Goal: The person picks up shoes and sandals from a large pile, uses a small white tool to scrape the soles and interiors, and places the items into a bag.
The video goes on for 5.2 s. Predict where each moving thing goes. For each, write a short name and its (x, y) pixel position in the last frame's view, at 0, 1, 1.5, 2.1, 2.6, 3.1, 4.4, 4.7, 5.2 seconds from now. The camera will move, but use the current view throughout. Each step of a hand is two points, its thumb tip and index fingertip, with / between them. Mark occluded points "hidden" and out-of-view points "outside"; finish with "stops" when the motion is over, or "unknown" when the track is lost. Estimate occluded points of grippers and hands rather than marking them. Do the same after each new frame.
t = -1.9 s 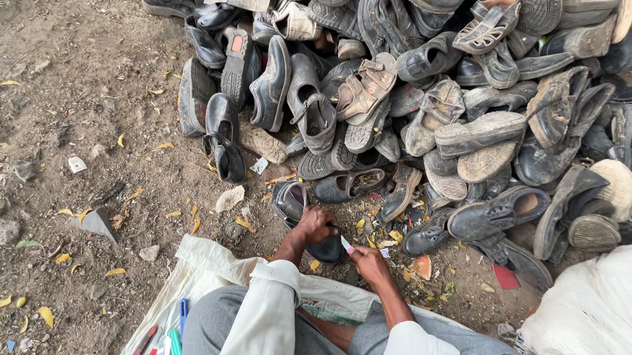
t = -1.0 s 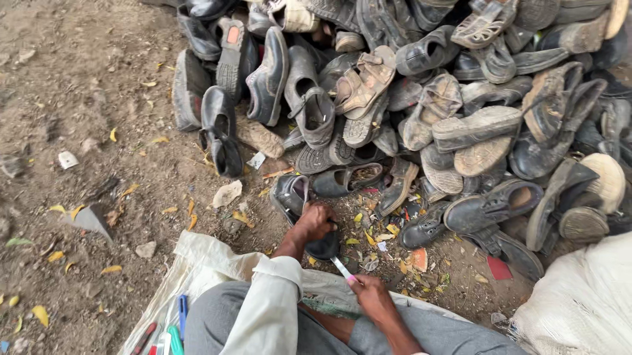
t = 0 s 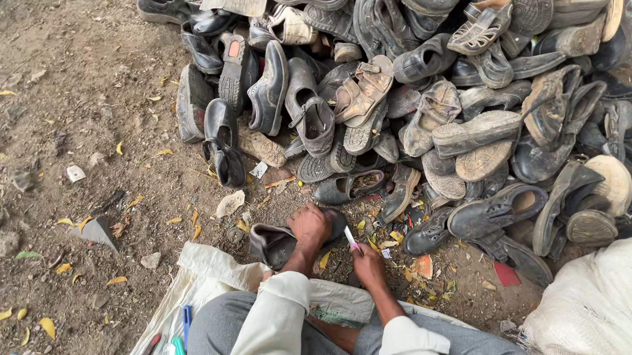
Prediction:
knife with pink handle: (354, 244) (342, 242) (333, 254) (326, 269) (325, 279) (346, 258) (350, 258) (348, 252) (341, 246)
black shoe upper with purple lining: (296, 237) (298, 230) (299, 231) (300, 229) (301, 230) (300, 238) (271, 211) (47, 254) (269, 236)
left hand: (331, 213)/(310, 208) (335, 206)/(326, 201) (328, 199)/(323, 201) (318, 193)/(313, 199) (310, 190)/(307, 201) (320, 202)/(303, 197) (287, 199)/(296, 173) (109, 227)/(117, 198) (320, 230)/(325, 205)
right hand: (354, 246)/(354, 247) (341, 243)/(342, 246) (334, 257)/(333, 263) (329, 275)/(326, 287) (324, 282)/(326, 288) (348, 260)/(350, 268) (353, 271)/(349, 273) (352, 261)/(351, 258) (346, 253)/(344, 263)

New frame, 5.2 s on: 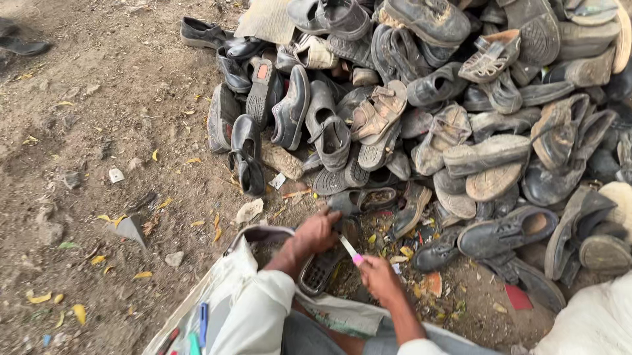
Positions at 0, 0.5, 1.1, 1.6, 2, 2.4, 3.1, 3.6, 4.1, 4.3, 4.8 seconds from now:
knife with pink handle: (354, 253) (362, 245) (376, 243) (395, 252) (378, 249) (373, 247) (380, 249) (352, 255) (333, 240) (340, 265) (333, 259)
black shoe upper with purple lining: (286, 237) (239, 214) hidden hidden hidden hidden hidden hidden hidden hidden hidden
dark shoe sole with grid heel: (328, 258) (328, 258) (328, 258) (317, 226) outside hidden hidden hidden hidden hidden hidden
dusty grey-black strap shoe: (328, 126) (328, 126) (328, 126) (328, 126) (328, 126) (324, 103) (333, 228) (330, 222) stops
left hand: (334, 235)/(340, 212) (276, 207)/(299, 190) (269, 252)/(260, 248) (300, 243)/(299, 229) (207, 110)/(185, 97) (348, 132)/(341, 132) (323, 259)/(323, 245) (325, 242)/(318, 241) (327, 238)/(317, 237) (326, 237)/(318, 234) (317, 232)/(313, 232)
right hand: (358, 261)/(356, 270) (365, 256)/(360, 256) (373, 250)/(369, 248) (395, 265)/(391, 261) (379, 263)/(376, 260) (373, 262)/(371, 260) (378, 259)/(376, 258) (354, 265)/(355, 259) (335, 244)/(337, 245) (341, 272)/(342, 269) (334, 271)/(336, 265)

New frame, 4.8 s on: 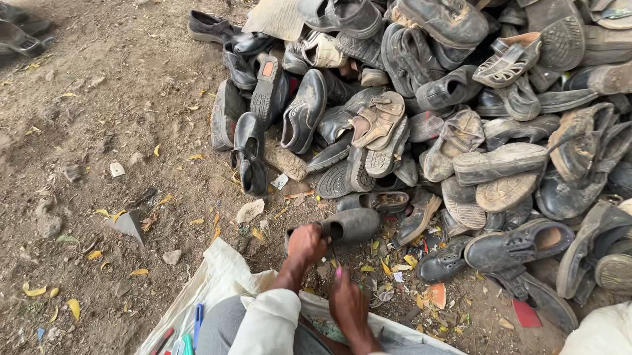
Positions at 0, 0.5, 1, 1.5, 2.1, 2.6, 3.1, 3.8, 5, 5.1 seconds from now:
knife with pink handle: (338, 268) (334, 255) (330, 249) (318, 252) (308, 260) (330, 271) (353, 281) (360, 263) (355, 267) (353, 266)
dusty grey-black strap shoe: (334, 231) (334, 222) (332, 220) (331, 214) (332, 216) (344, 233) (347, 230) (323, 226) (327, 218) (325, 216)
left hand: (322, 240)/(318, 239) (329, 241)/(324, 237) (328, 235)/(323, 232) (330, 226)/(321, 228) (327, 218)/(327, 217) (336, 271)/(334, 268) (356, 266)/(350, 267) (354, 245)/(348, 243) (349, 243)/(342, 240) (347, 241)/(339, 240)
right hand: (338, 280)/(340, 275) (335, 254)/(329, 257) (328, 247)/(324, 256) (319, 254)/(318, 257) (308, 263)/(306, 267) (341, 285)/(338, 284) (355, 282)/(356, 282) (360, 264)/(354, 259) (358, 273)/(360, 277) (356, 269)/(357, 272)

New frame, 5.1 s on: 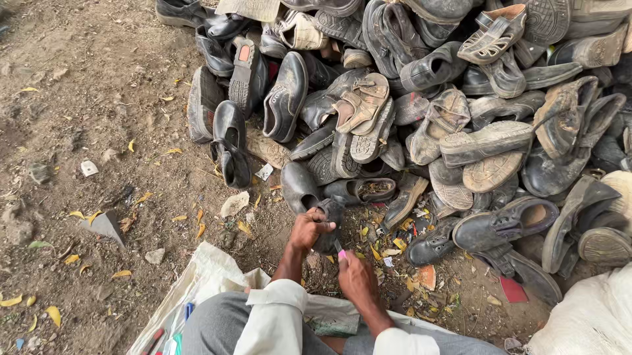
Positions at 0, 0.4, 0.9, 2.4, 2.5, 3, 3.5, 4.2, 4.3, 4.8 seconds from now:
knife with pink handle: (341, 252) (340, 259) (332, 266) (344, 269) (349, 267) (344, 242) (337, 250) (330, 264) (329, 264) (327, 279)
dusty grey-black strap shoe: (310, 204) (315, 207) (313, 205) (313, 211) (300, 229) (294, 239) (297, 238) stops
left hand: (333, 228)/(325, 228) (334, 230)/(329, 227) (333, 221)/(322, 224) (340, 242)/(334, 243) (342, 241)/(339, 243) (337, 221)/(331, 218) (332, 212)/(330, 210) (330, 204)/(332, 205) (328, 203)/(331, 202) (335, 212)/(326, 207)
right hand: (343, 256)/(345, 259) (343, 265)/(344, 269) (332, 270)/(331, 270) (342, 273)/(339, 279) (349, 271)/(347, 275) (342, 247)/(342, 247) (335, 253)/(337, 255) (329, 270)/(328, 273) (329, 270)/(329, 271) (331, 291)/(331, 287)

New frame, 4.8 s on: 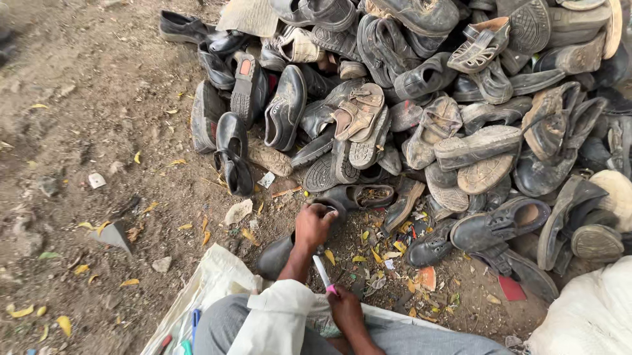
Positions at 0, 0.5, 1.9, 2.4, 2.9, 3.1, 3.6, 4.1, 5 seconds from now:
knife with pink handle: (327, 281) (344, 262) (353, 252) (344, 262) (336, 258) (336, 258) (341, 259) (345, 261) (347, 263)
dusty grey-black strap shoe: (300, 241) (303, 243) (315, 237) (314, 237) (313, 236) (312, 235) (315, 239) (317, 236) (330, 238)
left hand: (334, 215)/(325, 210) (316, 243)/(312, 240) (336, 238)/(315, 232) (332, 234)/(323, 232) (329, 234)/(323, 230) (329, 232)/(326, 228) (330, 237)/(322, 229) (330, 235)/(325, 231) (331, 269)/(327, 255)
right hand: (330, 293)/(330, 289) (343, 272)/(337, 274) (351, 264)/(346, 264) (344, 267)/(341, 270) (333, 265)/(337, 265) (334, 261)/(335, 263) (339, 244)/(340, 250) (348, 265)/(347, 273) (349, 267)/(349, 276)

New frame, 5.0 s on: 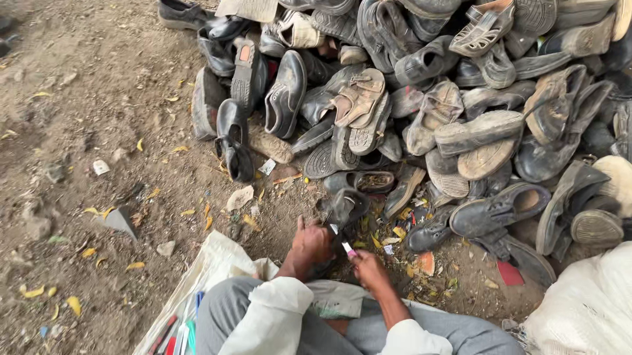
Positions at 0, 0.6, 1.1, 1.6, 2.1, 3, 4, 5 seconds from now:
knife with pink handle: (349, 250) (345, 242) (342, 236) (347, 265) (339, 278) (331, 266) (336, 261) (323, 240)
dusty grey-black strap shoe: (332, 227) (325, 225) (318, 215) (320, 215) (319, 211) (315, 215) (298, 225) (301, 231)
left hand: (333, 256)/(329, 243) (342, 238)/(337, 236) (332, 216)/(326, 214) (336, 214)/(330, 214) (331, 204)/(326, 208) (305, 196)/(311, 206) (306, 236)/(301, 195) (307, 235)/(324, 208)
right hand: (351, 255)/(350, 264) (347, 245)/(344, 246) (344, 237)/(344, 246) (347, 268)/(344, 275) (338, 281)/(336, 290) (329, 267)/(324, 270) (336, 269)/(339, 272) (323, 242)/(327, 246)

